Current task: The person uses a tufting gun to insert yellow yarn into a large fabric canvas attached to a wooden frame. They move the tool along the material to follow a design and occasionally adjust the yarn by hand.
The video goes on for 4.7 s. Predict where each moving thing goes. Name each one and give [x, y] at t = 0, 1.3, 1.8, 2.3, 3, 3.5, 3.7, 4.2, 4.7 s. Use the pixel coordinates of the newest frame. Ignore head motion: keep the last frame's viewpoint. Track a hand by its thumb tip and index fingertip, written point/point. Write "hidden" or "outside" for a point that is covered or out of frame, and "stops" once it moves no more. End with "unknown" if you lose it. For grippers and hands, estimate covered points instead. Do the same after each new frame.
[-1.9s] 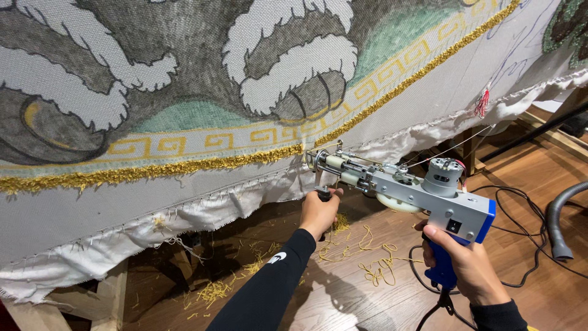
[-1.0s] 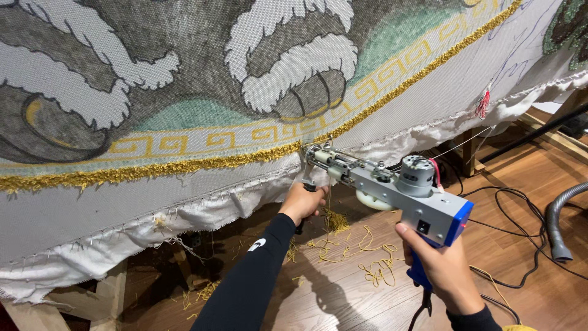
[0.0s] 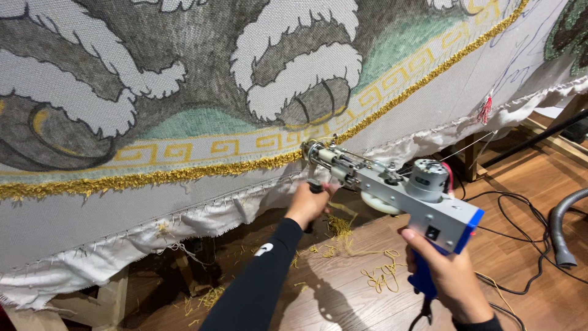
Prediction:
grey and blue tufting gun: [404, 200] [422, 201] [423, 200] [463, 193] [462, 192] [458, 194] [455, 194] [438, 195] [427, 199]
yellow yarn strand: [336, 200] [350, 196] [350, 196] [346, 138] [342, 140] [341, 142] [340, 143] [336, 149] [352, 196]
left hand: [333, 187]/[329, 191] [351, 199]/[357, 203] [355, 196]/[357, 199] [316, 158]/[323, 161] [312, 147]/[306, 148] [309, 146]/[307, 152] [309, 145]/[306, 151] [324, 181]/[317, 187] [365, 199]/[358, 193]
right hand: [409, 235]/[410, 238] [437, 233]/[431, 240] [439, 232]/[428, 238] [482, 231]/[461, 235] [479, 230]/[457, 234] [477, 231]/[454, 235] [472, 231]/[451, 236] [458, 231]/[439, 236] [446, 233]/[436, 240]

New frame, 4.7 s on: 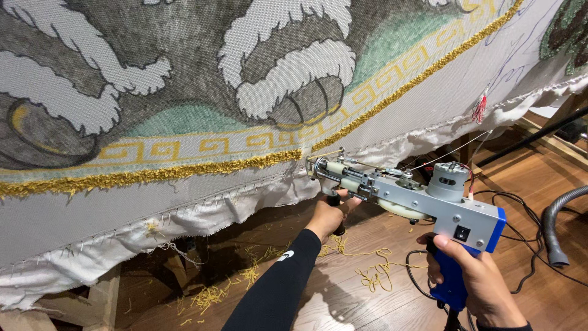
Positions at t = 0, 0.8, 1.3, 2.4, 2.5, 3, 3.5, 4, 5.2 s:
grey and blue tufting gun: [420, 202] [414, 200] [406, 197] [388, 195] [391, 197] [433, 198] [428, 200] [418, 198] [396, 196]
yellow yarn strand: [344, 199] [339, 196] [336, 195] [329, 193] [327, 193] [348, 193] [353, 200] [344, 198] [331, 198]
left hand: [357, 201]/[351, 195] [352, 196]/[345, 195] [348, 193]/[344, 194] [327, 180]/[323, 188] [329, 183]/[323, 188] [353, 186]/[357, 184] [354, 193]/[356, 192] [349, 201]/[354, 201] [336, 189]/[335, 188]
right hand: [438, 237]/[428, 245] [431, 235]/[416, 242] [419, 233]/[409, 237] [389, 234]/[388, 238] [395, 234]/[389, 235] [457, 237]/[436, 238] [451, 239]/[430, 242] [439, 235]/[421, 241] [404, 235]/[400, 238]

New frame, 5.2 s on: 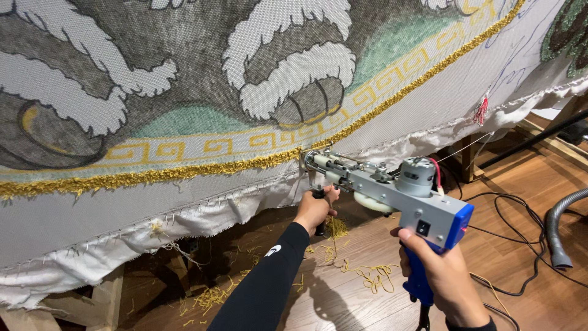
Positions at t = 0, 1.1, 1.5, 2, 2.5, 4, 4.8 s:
grey and blue tufting gun: [395, 196] [394, 194] [420, 193] [424, 195] [414, 193] [394, 188] [437, 192]
yellow yarn strand: [332, 198] [330, 192] [346, 198] [350, 202] [344, 201] [331, 195] [359, 206]
left hand: [337, 189]/[336, 189] [334, 183]/[332, 178] [352, 187]/[352, 185] [355, 195]/[359, 197] [351, 200]/[351, 204] [332, 180]/[330, 180] [364, 192]/[365, 193]
right hand: [403, 233]/[400, 237] [402, 232]/[395, 235] [442, 232]/[428, 235] [447, 232]/[434, 239] [434, 229]/[419, 236] [402, 225]/[393, 231] [462, 233]/[436, 236]

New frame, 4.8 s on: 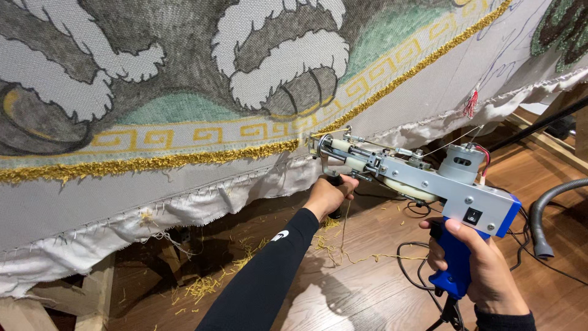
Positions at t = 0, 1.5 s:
yellow yarn strand: [349, 197] [331, 134]
left hand: [355, 183]/[356, 184] [298, 140]/[296, 144]
right hand: [449, 223]/[424, 226] [461, 223]/[432, 227]

